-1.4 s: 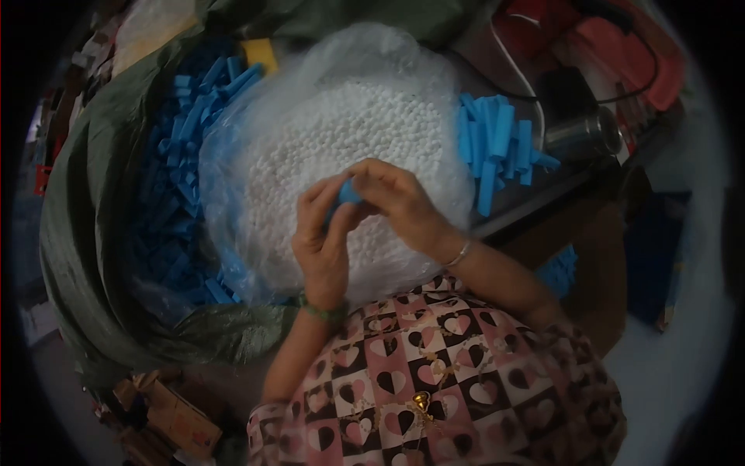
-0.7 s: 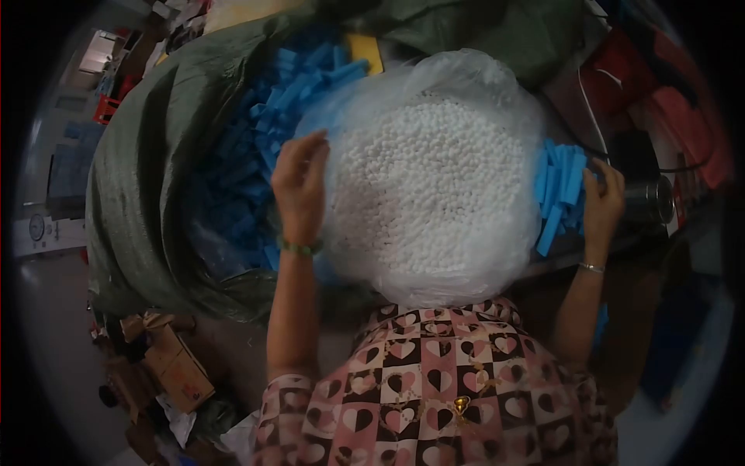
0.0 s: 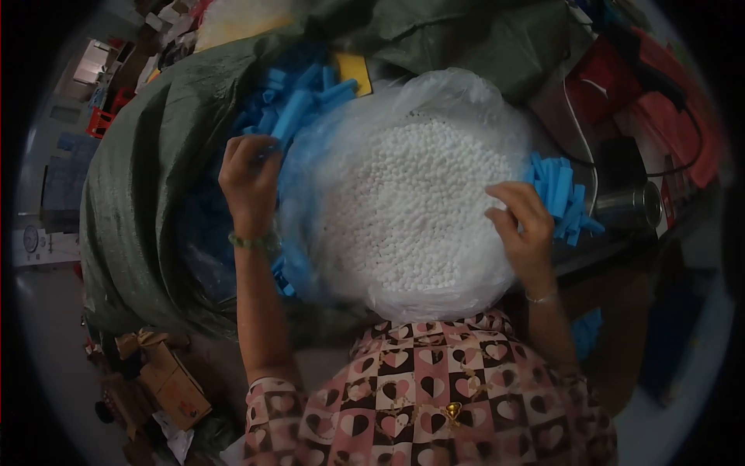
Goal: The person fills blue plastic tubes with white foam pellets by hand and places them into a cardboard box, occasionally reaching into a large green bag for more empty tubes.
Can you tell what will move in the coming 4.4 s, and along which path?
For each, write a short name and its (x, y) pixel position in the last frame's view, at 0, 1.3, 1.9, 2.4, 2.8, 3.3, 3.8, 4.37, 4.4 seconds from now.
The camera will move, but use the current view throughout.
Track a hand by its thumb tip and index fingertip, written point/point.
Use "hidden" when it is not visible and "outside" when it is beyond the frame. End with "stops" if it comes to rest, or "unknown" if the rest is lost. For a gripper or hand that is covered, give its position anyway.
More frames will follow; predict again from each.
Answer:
blue triangular plastic tube: (268, 149) (428, 227) (435, 234) (429, 236) (429, 233) (555, 197) hidden hidden hidden
left hand: (270, 157)/(272, 146) (410, 239)/(418, 218) (409, 242)/(409, 221) (420, 250)/(431, 220) (427, 245)/(436, 216) (449, 250)/(463, 224) (289, 185)/(285, 168) (258, 159)/(243, 152) (256, 160)/(240, 152)
right hand: (490, 209)/(492, 190) (434, 236)/(430, 217) (434, 245)/(429, 222) (448, 233)/(425, 227) (439, 232)/(420, 226) (542, 203)/(550, 184) (574, 185)/(582, 172) (472, 229)/(471, 214) (471, 229)/(470, 213)

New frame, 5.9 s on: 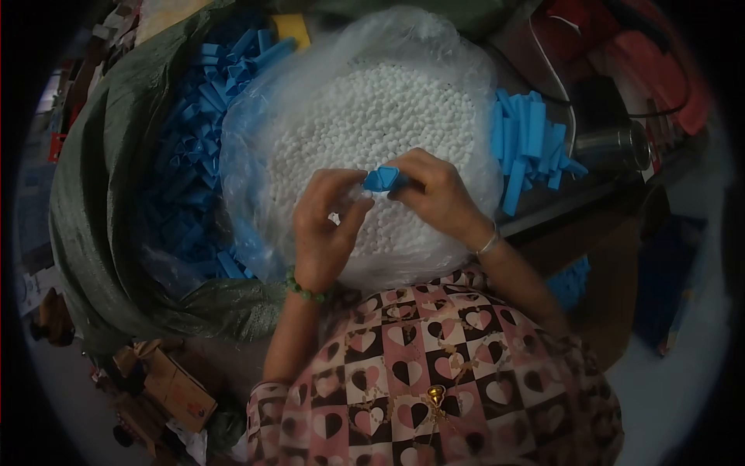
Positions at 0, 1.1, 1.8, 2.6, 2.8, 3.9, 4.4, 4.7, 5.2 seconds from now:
blue triangular plastic tube: (381, 179) (376, 193) (382, 191) (554, 124) (554, 122) hidden hidden hidden hidden
blue triangular plastic tube: hidden hidden hidden hidden hidden (176, 161) (392, 177) (381, 169) (383, 175)
left hand: (367, 202)/(363, 176) (372, 211)/(371, 177) (380, 210)/(385, 173) (357, 193)/(359, 164) (229, 160)/(224, 140) (177, 166)/(165, 157) (354, 194)/(345, 157) (348, 184)/(341, 156) (358, 194)/(360, 170)
right hand: (394, 190)/(386, 169) (380, 204)/(368, 183) (385, 187)/(371, 187) (550, 120)/(564, 109) (551, 121)/(564, 108) (437, 185)/(434, 168) (399, 196)/(401, 180) (403, 170)/(395, 161) (385, 189)/(378, 165)

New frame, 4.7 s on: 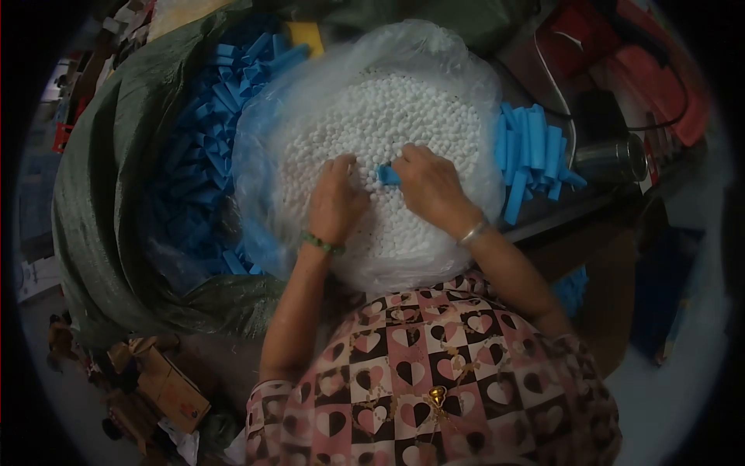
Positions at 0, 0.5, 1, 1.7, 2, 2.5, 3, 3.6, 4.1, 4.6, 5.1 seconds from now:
blue triangular plastic tube: (389, 176) (393, 181) (397, 183) (390, 191) (398, 191) (408, 191) (396, 197) (397, 203) (418, 179) (561, 140) hidden
left hand: (357, 190)/(351, 161) (368, 198)/(372, 175) (362, 197)/(364, 179) (371, 207)/(384, 171) (357, 197)/(367, 169) (369, 211)/(370, 204) (391, 214)/(392, 180) (401, 221)/(407, 183) (415, 201)/(420, 162) (395, 226)/(405, 200) (316, 177)/(325, 152)
right hand: (410, 177)/(403, 168) (394, 194)/(388, 171) (399, 197)/(396, 172) (398, 201)/(392, 178) (400, 208)/(392, 184) (411, 204)/(405, 180) (402, 209)/(397, 185) (409, 204)/(390, 195) (423, 190)/(411, 171) (548, 132)/(558, 120) (572, 156)/(579, 146)

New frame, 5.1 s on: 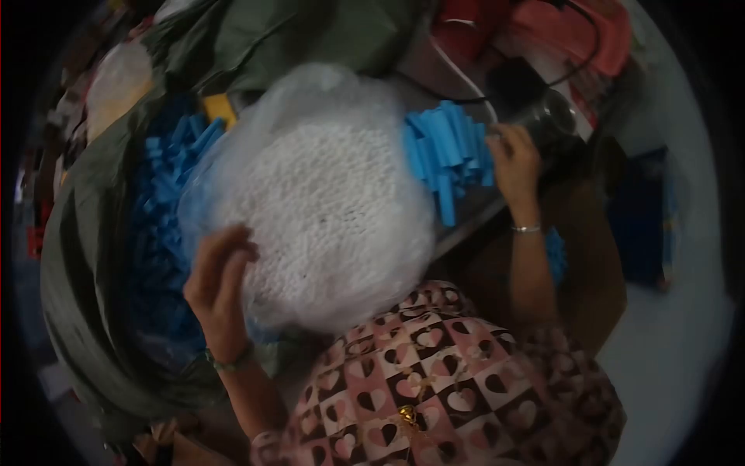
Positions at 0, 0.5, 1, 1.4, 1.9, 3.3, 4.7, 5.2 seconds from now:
large bunch of blue tubes: (448, 147) (448, 147) (448, 147) (447, 143) (447, 131) (495, 103) hidden hidden
blue triangular plastic tube: hidden hidden hidden hidden (506, 165) (506, 165) (507, 153) (481, 193)
left hand: (240, 253)/(241, 229) (447, 190)/(418, 182) (406, 185)/(375, 152) (443, 174)/(436, 139) (452, 119)/(415, 102) (510, 148)/(512, 117) (478, 129)/(450, 90) (470, 149)/(467, 110)
right hand: (487, 139)/(493, 126) (487, 149)/(498, 141) (482, 145)/(495, 139) (480, 140)/(495, 131) (466, 127)/(473, 122) (541, 133)/(533, 108) (492, 171)/(504, 160) (490, 208)/(495, 188)

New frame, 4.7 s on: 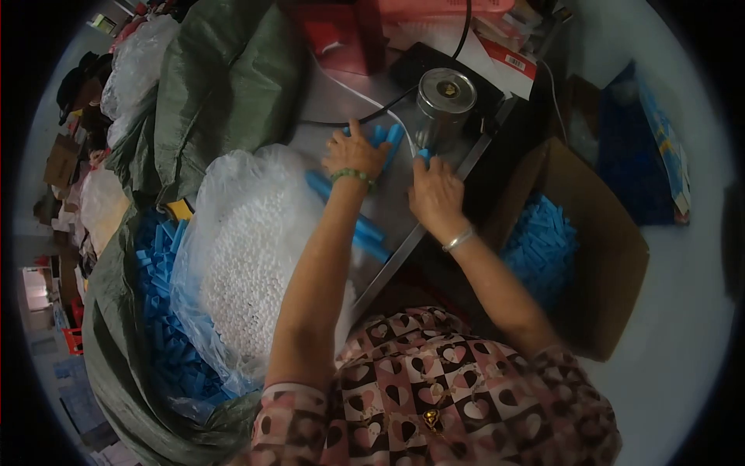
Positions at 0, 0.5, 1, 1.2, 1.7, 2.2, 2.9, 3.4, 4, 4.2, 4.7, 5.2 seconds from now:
handful of blue tubes: (375, 142) (384, 149) (376, 159) (362, 149) (365, 161) (476, 201) hidden hidden hidden hidden hidden hidden
blue triangular plastic tube: (425, 157) (394, 217) (395, 190) (395, 180) (396, 158) (499, 207) hidden hidden hidden hidden hidden hidden
small bunch of blue tubes: hidden hidden hidden hidden (344, 215) (344, 215) (344, 215) (336, 200) (458, 209) (523, 230) hidden hidden
left hand: (387, 146)/(347, 120) (387, 169)/(371, 131) (372, 181)/(371, 146) (359, 168)/(356, 134) (354, 173)/(340, 137) (481, 207)/(466, 191) (351, 232)/(342, 218) (346, 238)/(338, 226) (418, 252)/(417, 224) (353, 269)/(349, 245) (170, 343)/(161, 333) (151, 372)/(139, 371)
right hand: (412, 184)/(420, 168) (406, 231)/(402, 209) (367, 238)/(359, 204) (371, 238)/(365, 217) (377, 167)/(388, 165) (485, 210)/(480, 193) (506, 226)/(509, 225) (344, 187)/(339, 179) (464, 211)/(458, 190) (517, 234)/(519, 221) (541, 202)/(542, 196) (263, 283)/(255, 282)

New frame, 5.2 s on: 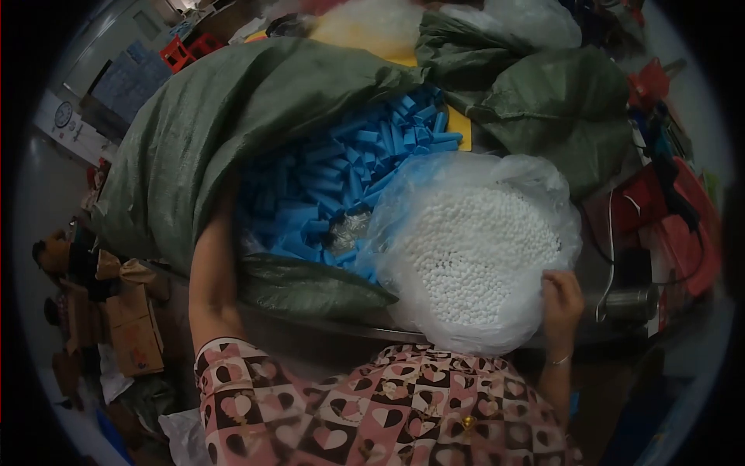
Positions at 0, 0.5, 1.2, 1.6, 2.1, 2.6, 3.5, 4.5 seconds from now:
left hand: (261, 156)/(247, 139) (307, 177)/(287, 165) (250, 176)/(241, 161) (269, 190)/(258, 180) (326, 185)/(319, 199) (388, 236)/(378, 225) (494, 286)/(504, 280) (481, 268)/(488, 254)
right hand: (549, 282)/(547, 275) (521, 299)/(519, 293) (527, 299)/(528, 294) (523, 308)/(523, 303) (520, 299)/(519, 293) (511, 297)/(511, 292) (506, 291)/(510, 272) (495, 277)/(500, 259)

